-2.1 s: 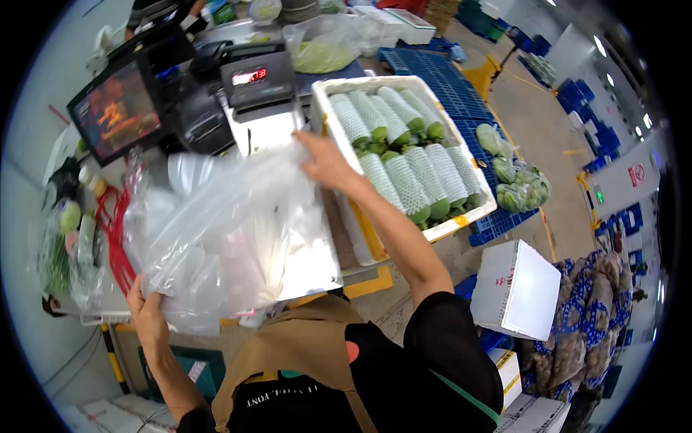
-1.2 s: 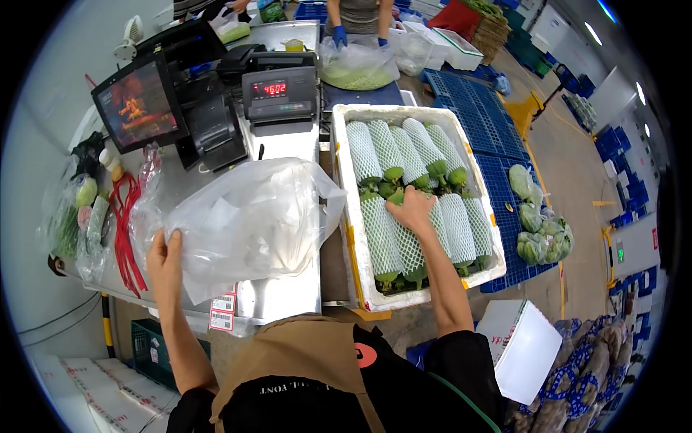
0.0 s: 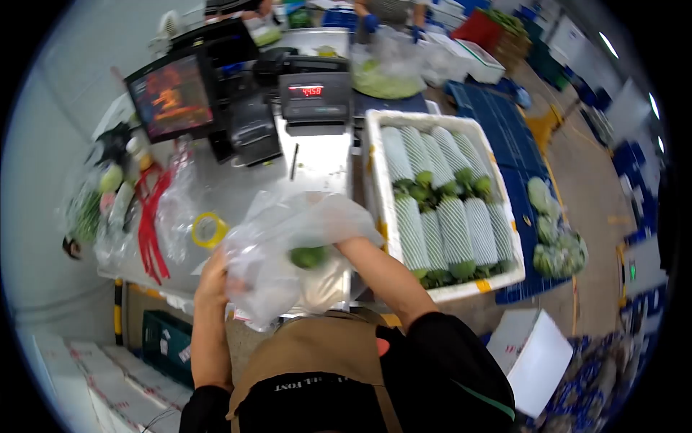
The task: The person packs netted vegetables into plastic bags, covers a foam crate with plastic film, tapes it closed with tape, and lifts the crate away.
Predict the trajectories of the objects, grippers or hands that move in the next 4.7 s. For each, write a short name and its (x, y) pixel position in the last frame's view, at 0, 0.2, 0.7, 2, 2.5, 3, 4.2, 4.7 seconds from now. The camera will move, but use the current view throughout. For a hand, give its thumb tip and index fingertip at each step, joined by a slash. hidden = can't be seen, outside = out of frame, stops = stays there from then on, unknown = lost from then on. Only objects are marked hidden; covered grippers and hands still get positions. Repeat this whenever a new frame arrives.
clear plastic bag: (292, 249) (287, 245) (294, 244) (266, 229) (266, 215) (268, 210) (257, 220) (225, 236)
netted green gourd: (306, 249) (278, 225) (254, 201) (254, 201) (254, 201) (254, 201) hidden hidden
netted green gourd: (411, 234) (411, 234) (411, 237) (270, 224) stops
netted green gourd: (416, 154) (416, 154) (416, 154) (416, 154) (416, 154) (435, 110) (248, 219) (248, 219)
netted green gourd: (396, 156) (396, 156) (396, 156) (396, 156) (396, 156) (396, 156) (397, 154) (313, 185)
left hand: (226, 247)/(239, 238) (202, 248)/(216, 238) (242, 268)/(208, 237) (197, 272)/(200, 255) (190, 255)/(191, 237) (210, 247)/(207, 239) (193, 280)/(183, 258) (165, 265)/(176, 246)
right hand: (306, 196)/(295, 201) (308, 198)/(309, 196) (399, 221)/(420, 204) (311, 214)/(303, 207) (418, 184)/(415, 156) (470, 116)/(468, 106) (395, 178)/(403, 150) (364, 182)/(338, 153)

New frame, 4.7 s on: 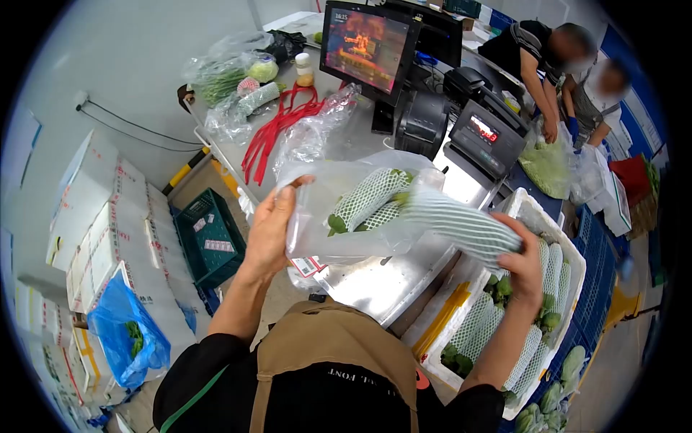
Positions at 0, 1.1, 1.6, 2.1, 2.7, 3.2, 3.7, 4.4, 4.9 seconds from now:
clear plastic bag: (362, 208) (388, 230) (363, 229) (346, 210) (363, 207) (361, 217) (359, 214) (364, 213) (375, 215)
netted green gourd: (460, 225) (353, 235) stops
netted green gourd: hidden (504, 343) (513, 285) (331, 191) stops
left hand: (289, 186)/(309, 178) (288, 171)/(314, 176) (281, 206)/(309, 184) (236, 154)/(261, 132) (279, 143)/(302, 128) (265, 172)/(289, 158) (272, 164)/(291, 152) (300, 170)/(302, 158) (316, 171)/(315, 155)
right hand: (502, 260)/(494, 216) (500, 315)/(522, 313) (556, 289)/(569, 279) (395, 217)/(417, 200) (507, 335)/(538, 329) (514, 333)/(543, 324) (487, 318)/(506, 300) (463, 332)/(477, 313) (468, 337)/(482, 321)

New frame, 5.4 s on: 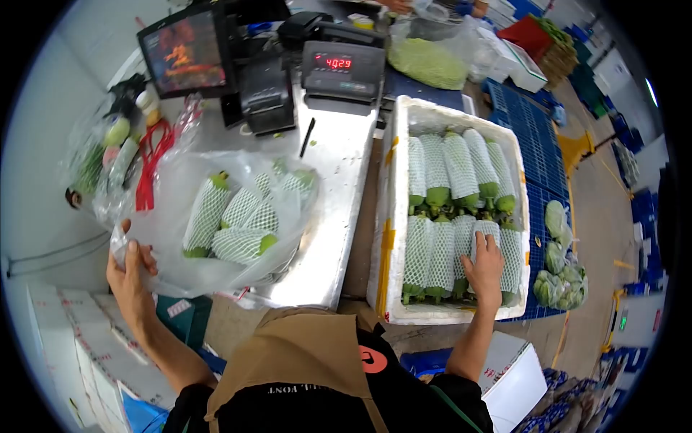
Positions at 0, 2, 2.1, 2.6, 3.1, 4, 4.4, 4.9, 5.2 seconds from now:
clear plastic bag: (222, 222) (210, 147) (213, 145) (224, 145) (224, 145) (224, 145) (224, 151) (171, 168) (184, 167)
netted green gourd: (487, 247) (487, 247) (487, 247) (487, 247) (487, 247) (486, 227) (345, 45) (202, 171) (213, 163)
strip of red and white labels: hidden (190, 268) (190, 268) (226, 255) (248, 261) (260, 261) stops
left hand: (133, 240)/(128, 221) (76, 118)/(87, 109) (87, 153)/(97, 147) (235, 276)/(218, 262) (234, 284)/(233, 268) (132, 187)/(117, 180) (131, 94)/(139, 96) (46, 172)/(72, 137) (49, 168)/(76, 136)
right hand: (466, 259)/(480, 234) (313, 3)/(311, 2) (316, 14)/(315, 13) (323, 93)/(331, 82) (395, 233)/(400, 213) (477, 218)/(512, 206) (381, 43)/(379, 4) (193, 200)/(164, 159) (218, 192)/(181, 136)

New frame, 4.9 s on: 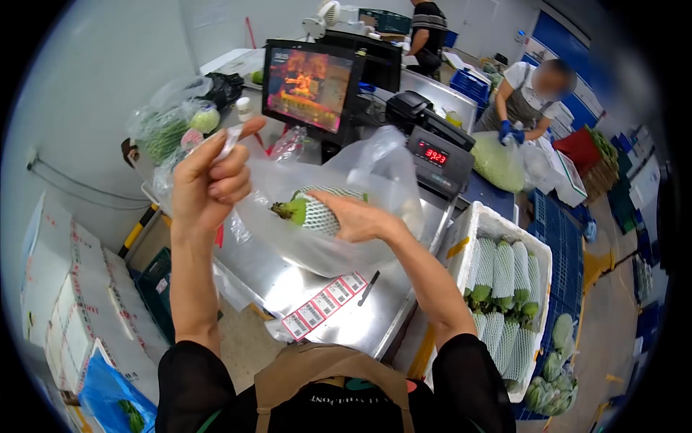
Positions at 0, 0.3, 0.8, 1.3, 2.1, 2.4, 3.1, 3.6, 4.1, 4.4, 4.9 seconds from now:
clear plastic bag: (330, 206) (339, 209) (359, 205) (355, 205) (359, 209) (343, 200) (312, 196) (359, 217) (366, 218) (358, 210) (361, 216)
netted green gourd: (322, 211) (339, 210) (328, 211) (319, 200) (319, 200) (319, 200) (319, 200) (319, 200) (319, 200) (319, 200) hidden
netted green gourd: (521, 271) (521, 271) (521, 271) (521, 271) (521, 273) (523, 273) (304, 223) (376, 226) stops
netted green gourd: (532, 286) (532, 286) (532, 286) (532, 286) (532, 286) (532, 286) (532, 286) (529, 282) (526, 278) (538, 247) (319, 213)
left hand: (216, 130)/(257, 118) (221, 129)/(256, 119) (231, 117)/(253, 100) (224, 91)/(244, 82) (253, 91)/(272, 84) (264, 89)/(292, 92) (187, 125)/(264, 119) (172, 160)/(214, 143) (205, 145)/(237, 134) (235, 133)/(283, 124) (191, 127)/(253, 126)
right hand: (326, 238)/(309, 189) (358, 243)/(348, 183) (360, 264)/(350, 209) (521, 263)/(535, 262) (513, 283)/(527, 295) (528, 281)/(524, 288) (324, 221)/(334, 204) (515, 232)/(530, 217) (520, 292)/(540, 278) (540, 256)/(536, 250) (358, 232)/(349, 195)

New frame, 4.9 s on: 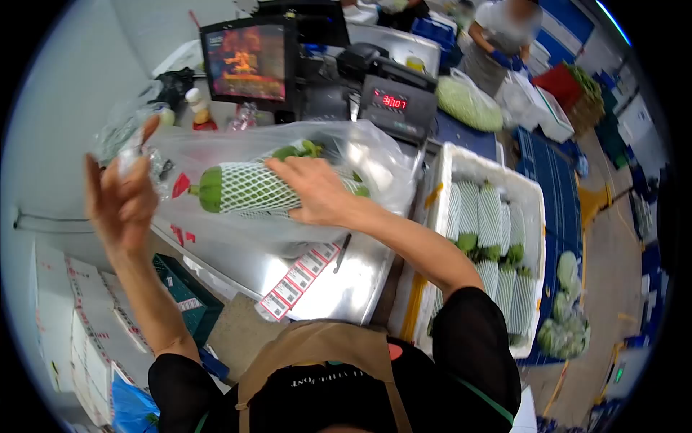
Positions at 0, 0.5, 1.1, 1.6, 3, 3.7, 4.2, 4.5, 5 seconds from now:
clear plastic bag: (287, 184) (288, 189) (239, 179) (224, 176) (299, 187) (302, 185) (272, 190) (297, 192) (302, 183)
netted green gourd: (490, 220) (489, 217) (523, 147) (255, 201) (303, 178) (303, 178) (303, 178) hidden hidden
netted green gourd: (521, 305) (521, 305) (521, 305) (521, 305) (521, 305) (523, 304) (546, 247) (323, 176) (288, 184)
left hand: (86, 156)/(150, 127) (108, 161)/(142, 135) (99, 127)/(171, 100) (86, 158)/(160, 134) (132, 123)/(170, 114) (138, 138)/(175, 117) (124, 113)/(199, 93) (99, 110)/(183, 86) (116, 120)/(156, 97)
right hand: (297, 200)/(275, 163) (478, 211)/(503, 201) (520, 180)/(513, 144) (275, 204)/(251, 173) (487, 254)/(500, 251) (512, 280)/(535, 276) (567, 254)/(584, 239) (388, 163)/(383, 159) (479, 237)/(488, 241)

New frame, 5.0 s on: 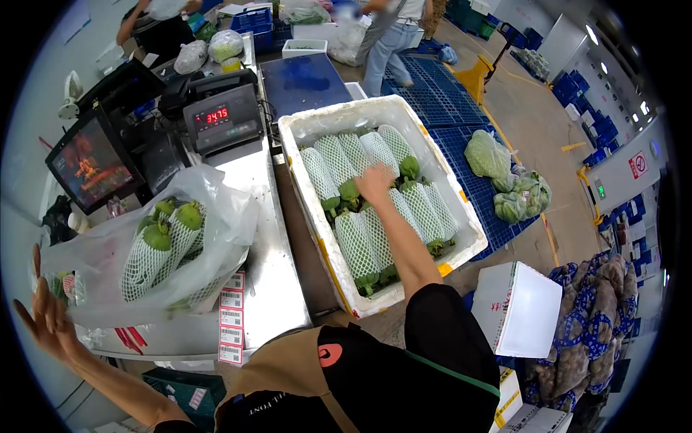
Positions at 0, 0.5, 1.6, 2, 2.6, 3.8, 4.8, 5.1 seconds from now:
clear plastic bag: (157, 249) (164, 251) (158, 269) (174, 260) (190, 252) (169, 248) (119, 261) (120, 259)
netted green gourd: (423, 214) (422, 216) (151, 274) (171, 286) stops
netted green gourd: (379, 155) (379, 155) (379, 155) (379, 155) (379, 155) (379, 149) (122, 236) (126, 234)
right hand: (357, 179)/(369, 176) (382, 198)/(394, 188) (159, 270)/(172, 228) (231, 279)/(229, 252) (324, 274)/(313, 257) (383, 176)/(390, 144) (138, 231)/(142, 207) (140, 199)/(152, 186)

